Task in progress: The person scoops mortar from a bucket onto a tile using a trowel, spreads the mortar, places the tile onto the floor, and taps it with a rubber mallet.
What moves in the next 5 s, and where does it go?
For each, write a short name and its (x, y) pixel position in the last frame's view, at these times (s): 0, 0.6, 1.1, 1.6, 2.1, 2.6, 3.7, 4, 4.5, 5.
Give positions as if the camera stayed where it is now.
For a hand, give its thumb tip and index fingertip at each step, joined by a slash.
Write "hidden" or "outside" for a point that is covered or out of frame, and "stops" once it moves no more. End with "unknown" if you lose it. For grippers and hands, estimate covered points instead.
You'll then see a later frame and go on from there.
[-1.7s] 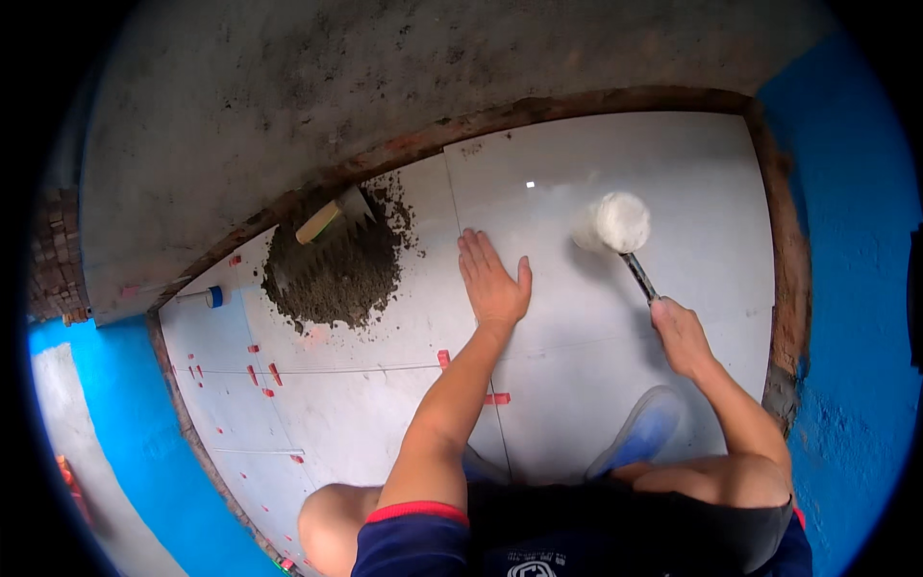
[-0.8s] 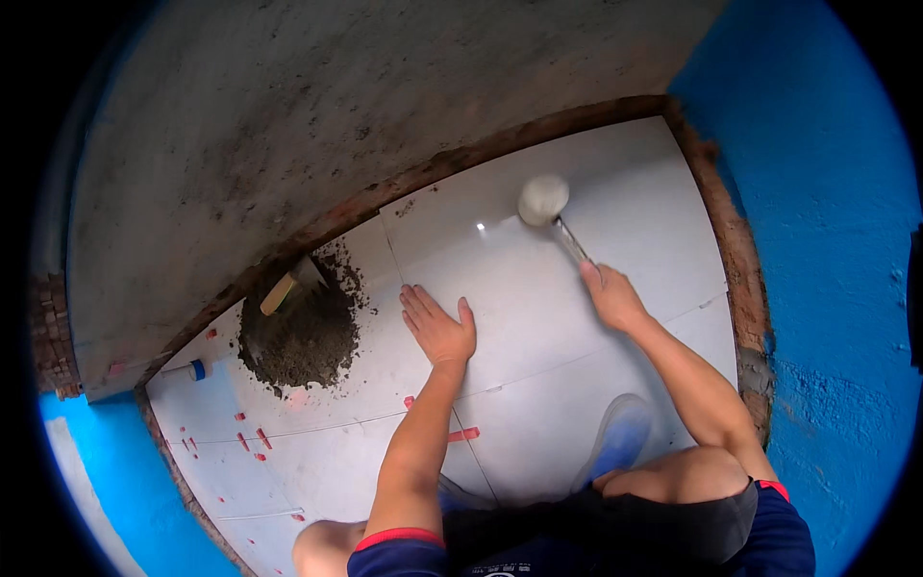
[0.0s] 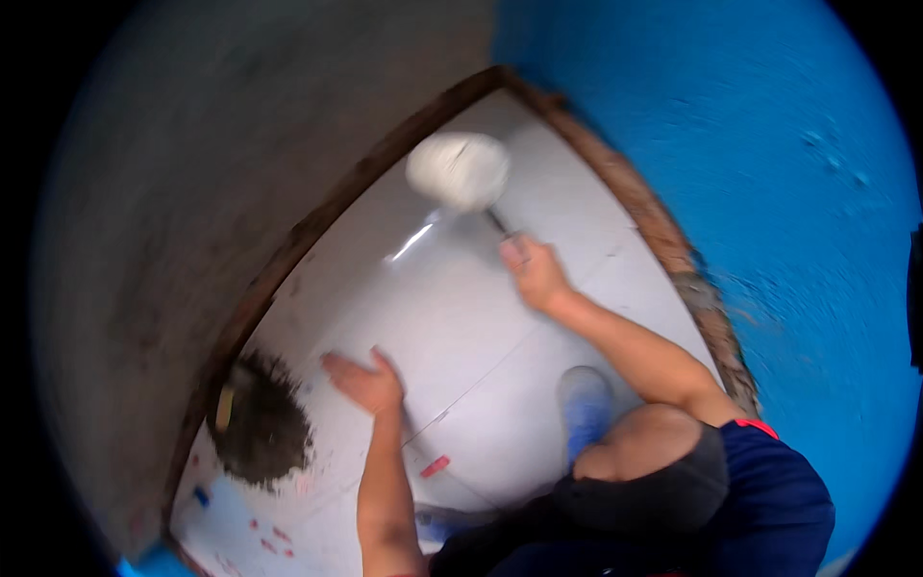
white rubber mallet: (463, 177) (506, 212) (520, 148) (507, 133) (538, 227) (569, 229) (574, 254) (631, 200) (498, 211) (440, 241)
left hand: (374, 352)/(330, 356) (372, 346)/(329, 349) (420, 331)/(370, 318) (405, 338)/(357, 325) (401, 332)/(355, 320) (534, 322)/(479, 272) (412, 373)/(360, 328) (401, 405)/(360, 345) (391, 407)/(349, 347) (414, 394)/(352, 349)
right hand: (501, 242)/(512, 257) (543, 263)/(555, 285) (554, 196)/(560, 217) (554, 200)/(551, 224) (574, 276)/(577, 300) (604, 279)/(605, 296) (624, 303)/(633, 323) (626, 279)/(623, 291) (570, 273)/(588, 300) (520, 285)/(546, 298)

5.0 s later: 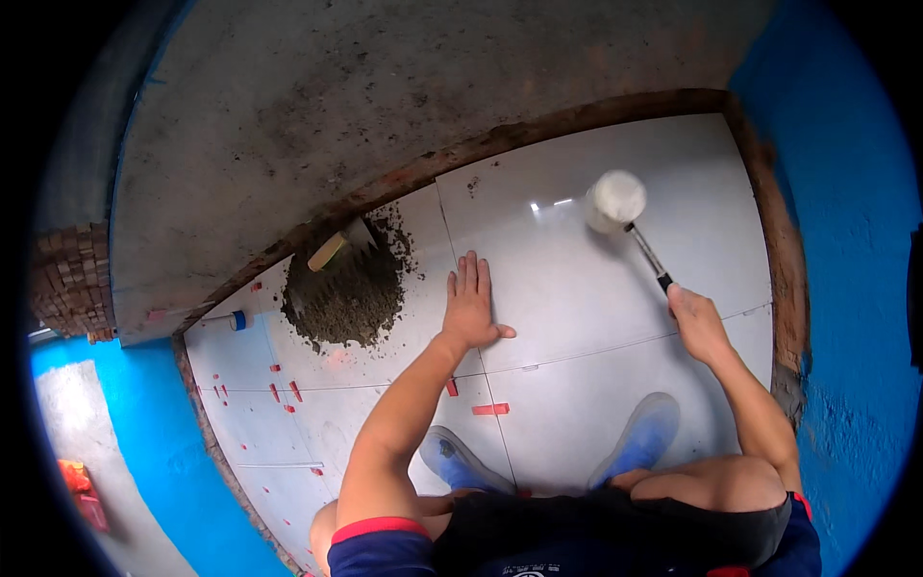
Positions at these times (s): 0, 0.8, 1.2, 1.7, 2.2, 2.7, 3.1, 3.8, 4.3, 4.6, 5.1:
white rubber mallet: (619, 209) (560, 227) (654, 184) (693, 132) (712, 173) (690, 143) (598, 204) (565, 303) (590, 335) (617, 292) (675, 301)
right hand: (670, 287)/(679, 311) (601, 278)/(614, 288) (667, 251)/(666, 269) (710, 229)/(701, 259) (731, 235)/(724, 263) (688, 237)/(677, 255) (626, 264)/(634, 281) (619, 351)/(637, 357) (640, 366)/(655, 369) (655, 349)/(669, 364) (694, 353)/(699, 362)

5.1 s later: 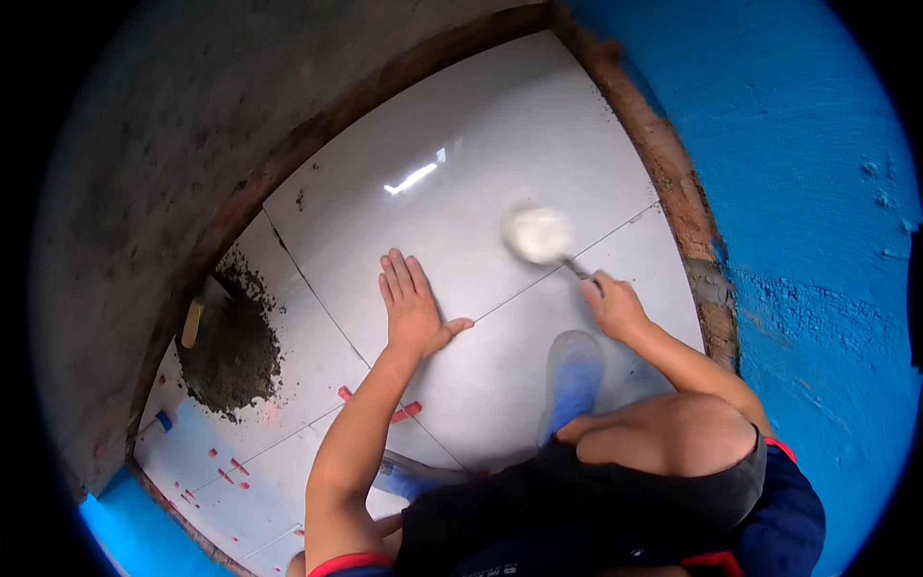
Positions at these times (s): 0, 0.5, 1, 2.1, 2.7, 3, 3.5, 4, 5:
white rubber mallet: (542, 238) (540, 220) (647, 30) (401, 191) (307, 116) (331, 224) (387, 212) (480, 66) (576, 170)
left hand: (469, 323)/(407, 260) (453, 329)/(394, 264) (391, 253)/(322, 264) unknown
right hand: (583, 283)/(595, 289) (580, 272)/(593, 291) (648, 157)/(625, 179) (466, 231)/(485, 232) (434, 220)/(450, 220) (414, 253)/(437, 249) (442, 248)/(462, 261) (526, 147)/(529, 169) (609, 236)/(605, 261)

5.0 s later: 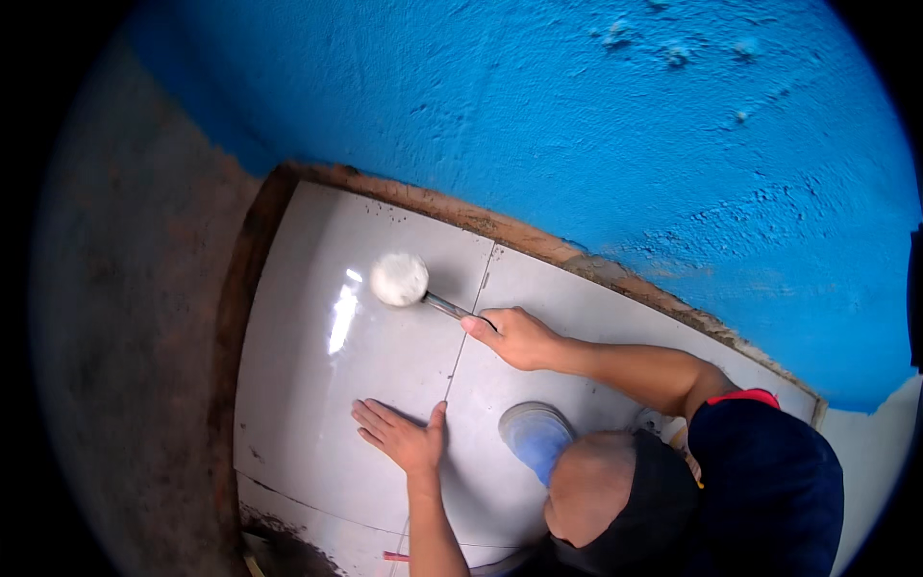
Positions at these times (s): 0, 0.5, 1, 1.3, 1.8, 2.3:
white rubber mallet: (405, 284) (426, 306) (387, 407) (371, 426) (375, 449) (361, 437)
right hand: (468, 321)/(488, 333) (472, 333)/(493, 333) (427, 405)/(442, 387) (406, 418)/(426, 397) (396, 426)/(418, 393) (385, 419)/(417, 397)

